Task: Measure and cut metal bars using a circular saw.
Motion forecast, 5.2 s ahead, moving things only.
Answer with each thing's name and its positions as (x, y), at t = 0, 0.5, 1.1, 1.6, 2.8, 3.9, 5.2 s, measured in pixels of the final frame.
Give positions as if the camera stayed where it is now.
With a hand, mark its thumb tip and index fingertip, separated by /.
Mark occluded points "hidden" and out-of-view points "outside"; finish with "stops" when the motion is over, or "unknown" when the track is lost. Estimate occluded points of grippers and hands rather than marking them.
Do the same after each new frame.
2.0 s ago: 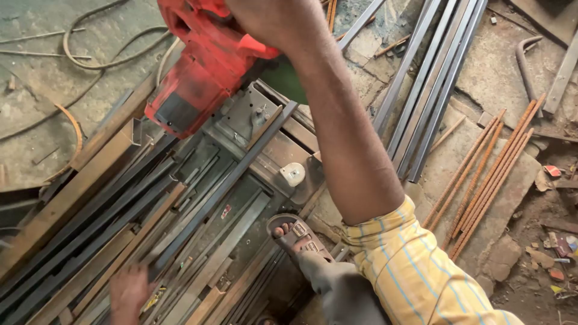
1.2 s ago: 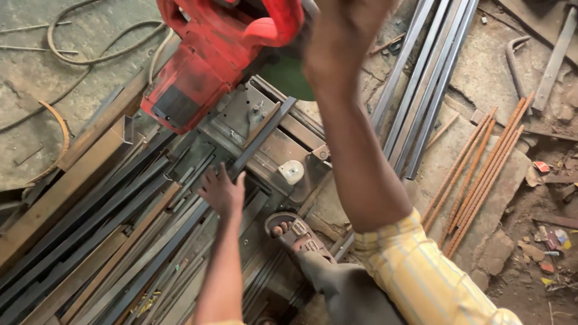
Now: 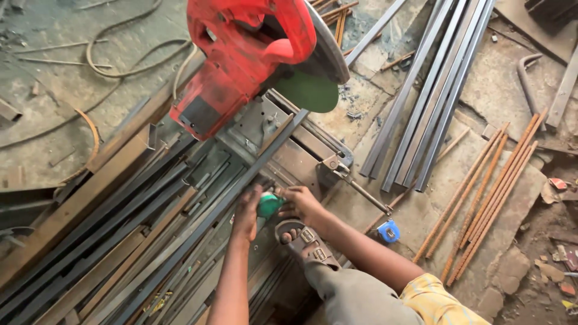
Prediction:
green and white tape measure: (267, 204) (274, 208) (241, 228) (319, 183) (203, 243) (247, 221) (256, 216)
left hand: (253, 188)/(262, 183) (288, 206)/(271, 195) (253, 231)/(247, 206) (337, 179)/(322, 174) (225, 236)/(211, 234) (263, 216)/(252, 216) (269, 206)/(263, 211)
right hand: (280, 188)/(277, 194) (282, 200)/(279, 202) (481, 63)/(456, 70) (323, 171)/(315, 178) (358, 96)/(357, 103) (365, 90)/(360, 99) (350, 84)/(350, 79)

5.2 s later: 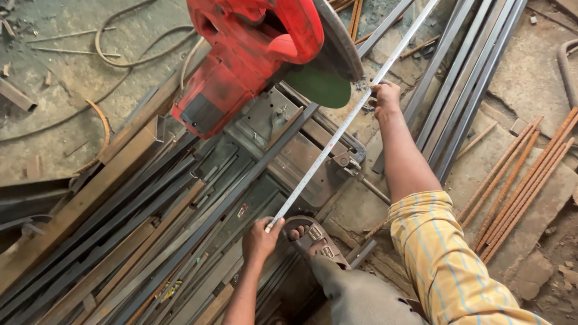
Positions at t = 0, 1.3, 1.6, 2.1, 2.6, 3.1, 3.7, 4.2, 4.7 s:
green and white tape measure: (268, 227) (165, 272) (180, 263) (181, 261) (183, 263) (181, 256) (198, 233) (234, 202) (238, 205)
small white chalk piece: hidden (243, 185) (220, 212) (198, 247) hidden hidden hidden (288, 176) (288, 176)
left hand: (282, 219)/(275, 222) (178, 265)/(165, 258) (177, 266)/(166, 261) (174, 269)/(168, 268) (173, 271)/(166, 267) (178, 262)/(163, 258) (207, 233)/(192, 229) (243, 195)/(231, 192) (246, 195)/(233, 193)
right hand: (372, 86)/(372, 81) (239, 191)/(233, 188) (211, 214)/(207, 213) (196, 249)/(193, 249) (224, 250)/(229, 249) (289, 181)/(287, 180) (308, 121)/(300, 128) (334, 110)/(319, 105) (332, 110)/(317, 113)

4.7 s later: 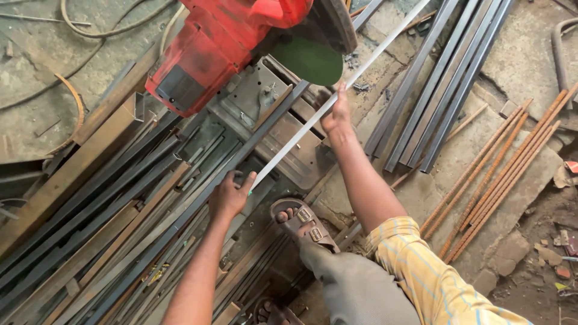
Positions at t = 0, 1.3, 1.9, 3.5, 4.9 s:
red chop saw head: (226, 41) (226, 41) (226, 41) (236, 46) (287, 66)
green and white tape measure: (244, 187) (244, 233) stops
long dark square steel tube: (215, 181) hidden (216, 189) (201, 209) (201, 188)
right hand: (345, 83)/(328, 86) (356, 182)/(363, 180) (354, 182)/(367, 185) outside (312, 63)/(333, 67)

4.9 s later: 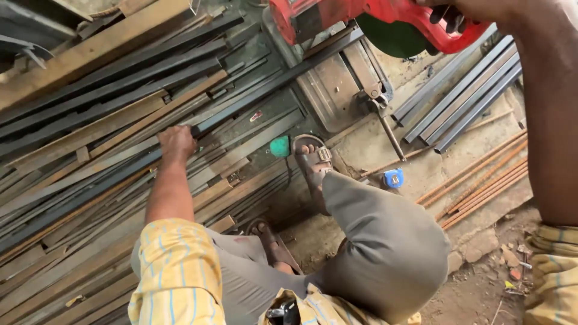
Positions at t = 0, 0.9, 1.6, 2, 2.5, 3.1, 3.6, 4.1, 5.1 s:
red chop saw head: (361, 11) (387, 19) (384, 25) (385, 27) (383, 26) (375, 24) (379, 22) (379, 17) outside
right hand: outside/(436, 13) (442, 30)/(454, 39) (435, 43)/(441, 30) (433, 44)/(438, 32) (432, 49)/(437, 33) (430, 66)/(432, 45) (430, 80)/(431, 57) (425, 86)/(424, 63) (488, 4)/outside

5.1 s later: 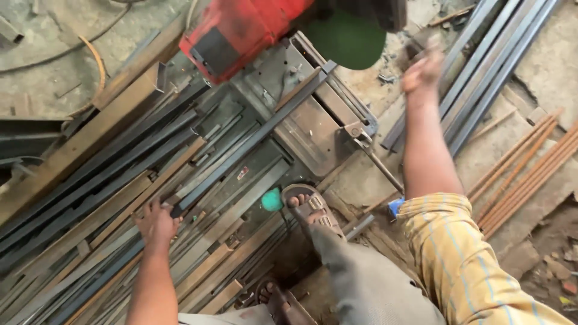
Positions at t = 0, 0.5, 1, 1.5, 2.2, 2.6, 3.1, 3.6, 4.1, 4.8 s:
green and white tape measure: (272, 200) (272, 200) (272, 200) (272, 200) (272, 200) (272, 200) (272, 200) (272, 200) (272, 200) (285, 200)
long dark square steel tube: (226, 165) (228, 161) (224, 163) (223, 164) (220, 179) (211, 218) (214, 207) (247, 180) (229, 173) (229, 173)
shorter dark square steel tube: hidden (423, 0) (486, 84) (469, 79) (482, 87) stops
left hand: (177, 218)/(168, 204) (177, 215)/(170, 202) (176, 220)/(169, 205) (176, 222)/(166, 209) (155, 243)/(145, 242) (281, 159)/(277, 145) (153, 267)/(152, 264) (184, 244)/(178, 234) (282, 191)/(280, 177) (280, 199)/(286, 183)
right hand: (438, 35)/(428, 29) (377, 44)/(377, 41) (478, 147)/(503, 136) (431, 122)/(451, 115) (319, 138)/(321, 134) (313, 143)/(314, 142) (323, 165)/(324, 165) (313, 195)/(310, 188) (313, 183)/(306, 178) (302, 173)/(296, 166)

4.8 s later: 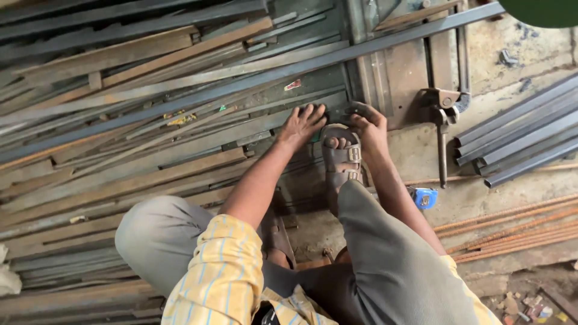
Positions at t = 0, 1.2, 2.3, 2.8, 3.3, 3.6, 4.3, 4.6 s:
green and white tape measure: (315, 135) (343, 115) (367, 96) (228, 103) (329, 117) (368, 115) stops
left hand: (310, 130)/(325, 117) (352, 133)/(352, 74) (399, 110)/(377, 95) (235, 114)/(226, 78) (354, 124)/(342, 116) (399, 124)/(376, 113) stops
right hand: (354, 116)/(352, 105) (357, 109)/(353, 112) (414, 92)/(398, 92) outside outside outside outside outside

